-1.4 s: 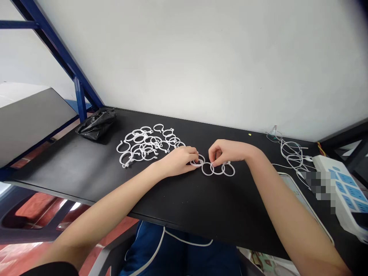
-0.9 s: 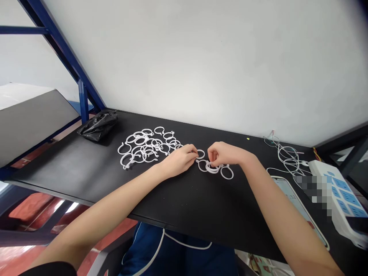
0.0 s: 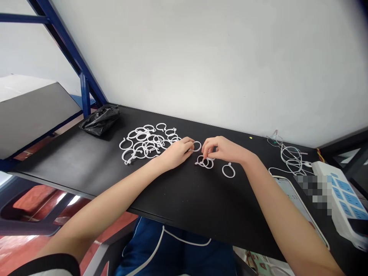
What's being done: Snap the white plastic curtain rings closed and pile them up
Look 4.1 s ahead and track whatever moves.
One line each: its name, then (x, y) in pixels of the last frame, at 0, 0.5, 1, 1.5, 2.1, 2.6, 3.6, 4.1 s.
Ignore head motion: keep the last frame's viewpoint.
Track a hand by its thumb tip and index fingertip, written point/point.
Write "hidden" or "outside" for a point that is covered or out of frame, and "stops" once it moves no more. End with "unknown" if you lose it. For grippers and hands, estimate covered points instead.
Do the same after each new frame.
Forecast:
white plastic curtain ring: (229, 171) (229, 171) (229, 171) (229, 171) (229, 171) (221, 168) (209, 174) (210, 164)
white plastic curtain ring: (196, 146) (198, 146) (196, 148) (194, 143) (202, 160) (193, 157) (196, 157) (201, 161)
white plastic curtain ring: (207, 159) (206, 158) (207, 160) (200, 157) (190, 161) (190, 161) (193, 158) (200, 163)
white plastic curtain ring: (208, 163) (208, 163) (206, 165) (198, 159) (196, 165) (196, 165) (196, 165) (202, 166)
white plastic curtain ring: (202, 160) (202, 160) (202, 160) (202, 160) (202, 160) (202, 160) (202, 160) (198, 173)
left hand: (192, 150)/(193, 153) (196, 154)/(195, 154) (194, 154)/(198, 142) (194, 150)/(197, 138) (198, 166)/(205, 154) (193, 164)/(196, 154) (192, 162)/(201, 153) (197, 166)/(207, 158)
right hand: (209, 156)/(206, 162) (213, 161)/(210, 159) (209, 164)/(210, 166) (202, 165)/(202, 170) (217, 162)/(220, 164) (217, 166)/(221, 169) (207, 168)/(205, 168) (210, 161)/(210, 161)

